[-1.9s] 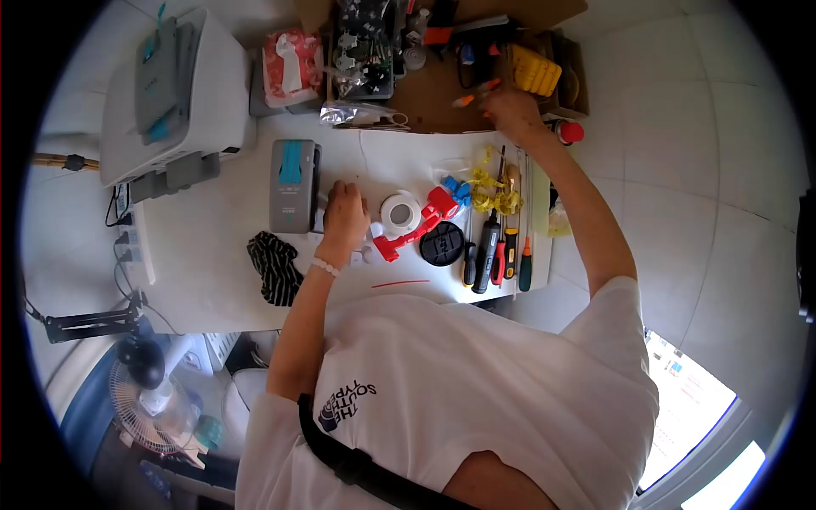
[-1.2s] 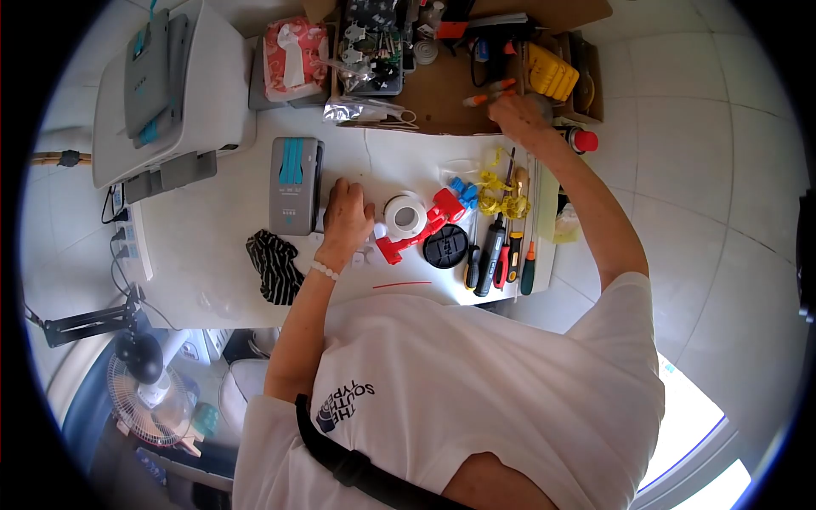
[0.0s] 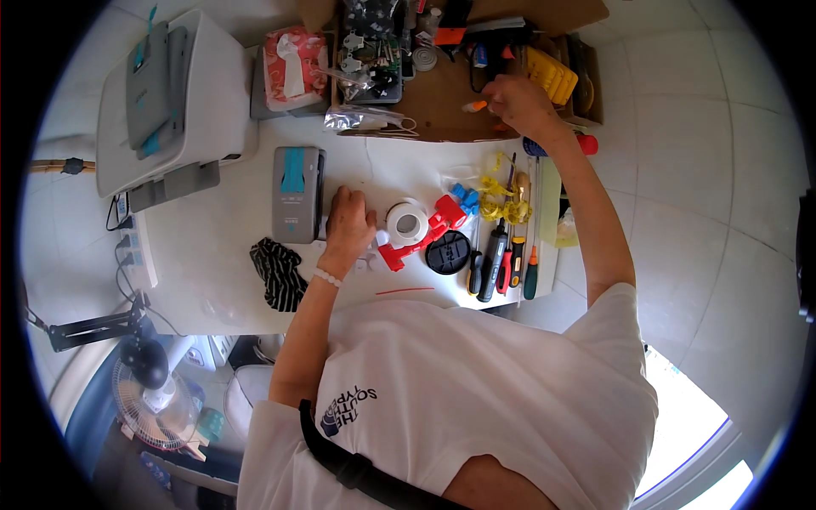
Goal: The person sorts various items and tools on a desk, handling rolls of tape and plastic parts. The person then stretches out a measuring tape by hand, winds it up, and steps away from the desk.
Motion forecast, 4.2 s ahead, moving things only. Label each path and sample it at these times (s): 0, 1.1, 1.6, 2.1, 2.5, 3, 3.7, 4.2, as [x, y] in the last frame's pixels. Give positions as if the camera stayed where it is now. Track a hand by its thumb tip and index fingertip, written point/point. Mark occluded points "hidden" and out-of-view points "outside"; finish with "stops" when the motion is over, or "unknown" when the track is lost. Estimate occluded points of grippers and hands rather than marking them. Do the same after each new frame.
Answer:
clear tape roll: [407, 223] [407, 223] [407, 223] [407, 223] [407, 223] [407, 223] [406, 222] [447, 196]
small bottle with orange cap: [476, 106] [500, 118] stops
left hand: [370, 211]/[360, 207] [369, 213]/[360, 207] [369, 213]/[361, 207] [370, 213]/[361, 209] [369, 221]/[361, 214] [348, 252]/[358, 245] [356, 284]/[355, 279] [339, 285]/[337, 277]
right hand: [495, 102]/[488, 94] [517, 114]/[514, 112] [519, 122]/[509, 112] [528, 128]/[524, 120] [516, 224]/[516, 215] [459, 240]/[475, 220] [429, 252]/[423, 235] [450, 240]/[450, 223]

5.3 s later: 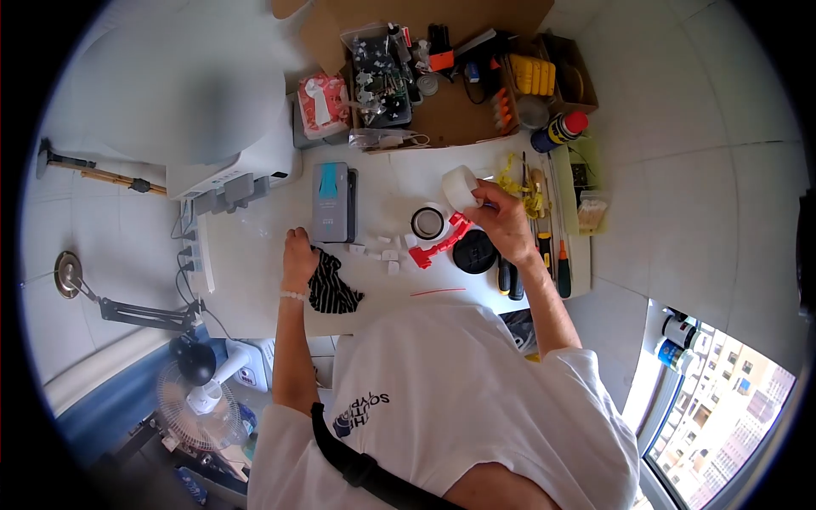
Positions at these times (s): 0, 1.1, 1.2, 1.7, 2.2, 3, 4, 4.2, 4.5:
clear tape roll: [460, 189] [445, 110] [445, 111] [451, 112] [454, 108] [480, 112] [474, 121] stops
left hand: [313, 250]/[305, 239] [313, 236]/[308, 230] stops
right hand: [467, 214]/[471, 197] [450, 125]/[449, 118] [451, 125]/[450, 118] [470, 119]/[464, 116] [450, 127]/[448, 124] [475, 129]/[473, 125] [441, 229]/[437, 223] [441, 237]/[433, 232] [442, 239]/[437, 234]

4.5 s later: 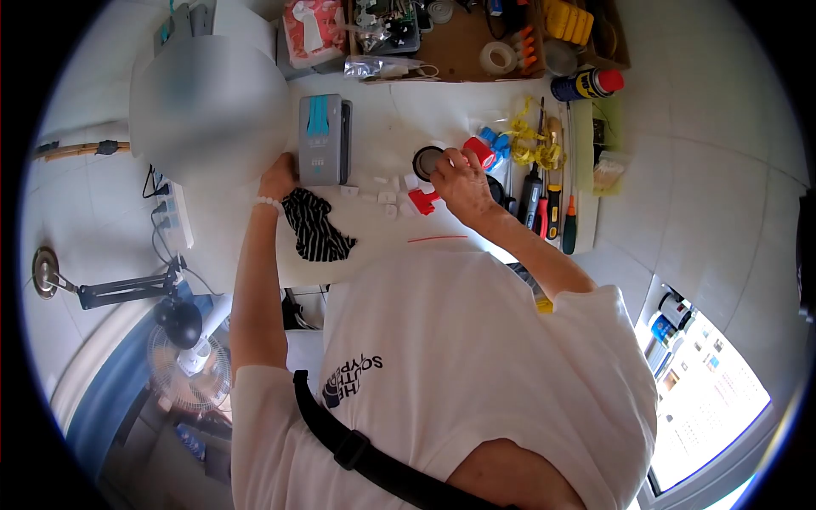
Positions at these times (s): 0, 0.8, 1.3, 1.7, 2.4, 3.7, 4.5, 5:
black tape roll: [430, 163] [494, 53] [488, 50] [500, 51] [499, 49] hidden hidden hidden
white tape roll: [430, 161] [430, 161] [430, 161] [430, 161] [430, 161] [506, 48] stops
right hand: [448, 184]/[442, 178] [506, 73]/[501, 64] [503, 67]/[495, 59] [508, 68]/[504, 62] [477, 103]/[476, 100] [510, 70]/[517, 52] stops

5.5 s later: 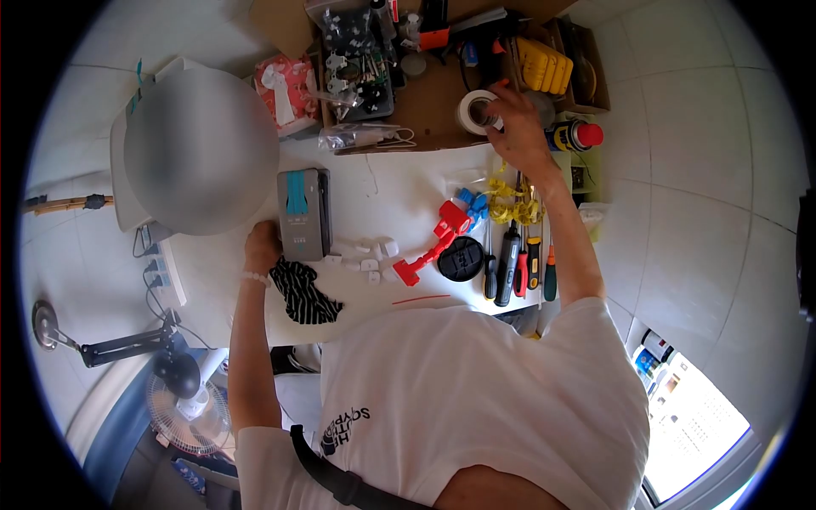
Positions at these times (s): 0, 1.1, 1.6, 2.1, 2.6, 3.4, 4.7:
bunch of small white plastic pieces: [379, 249] [379, 249] [379, 249] [371, 246] [363, 243] [374, 231] [411, 106]
right hand: [494, 126]/[492, 113] [473, 227]/[472, 215] [454, 233]/[457, 209] [388, 267]/[372, 250] [375, 259]/[368, 252] [388, 241]/[378, 234] [413, 110]/[410, 96]

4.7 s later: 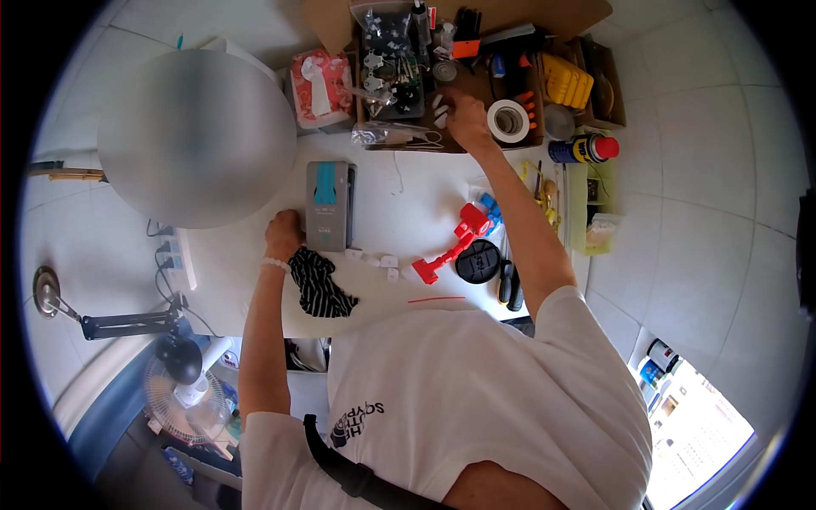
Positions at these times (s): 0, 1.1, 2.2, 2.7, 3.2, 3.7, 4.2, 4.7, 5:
right hand: [443, 114]/[440, 101] [445, 127]/[441, 102] [449, 123]/[438, 118] [451, 125]/[446, 121] [453, 127]/[451, 125] [452, 122]/[449, 109] [444, 122]/[444, 106] [441, 117]/[442, 103] [440, 117]/[441, 103]

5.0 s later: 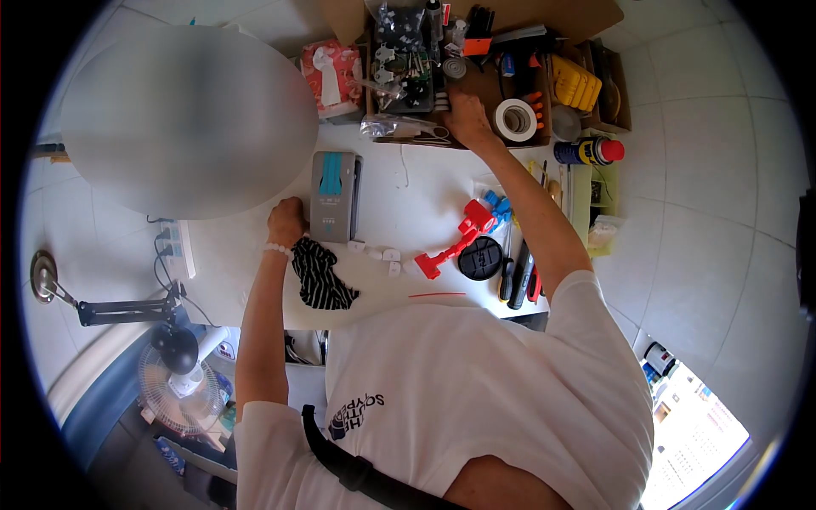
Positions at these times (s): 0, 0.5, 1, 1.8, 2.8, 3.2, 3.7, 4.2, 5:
small white plastic piece: [391, 255] [391, 255] [391, 255] [394, 232] [443, 117] stops
small white plastic piece: [375, 254] [375, 254] [375, 254] [375, 254] [375, 254] [375, 254] [375, 254] [370, 244] [460, 120]
right hand: [448, 113]/[450, 99] [451, 154]/[453, 135] [407, 273]/[403, 264] [403, 234]/[402, 228] [453, 117]/[456, 110] [444, 117]/[450, 108] [412, 222]/[415, 214] [380, 255]/[376, 249] [463, 126]/[463, 119]

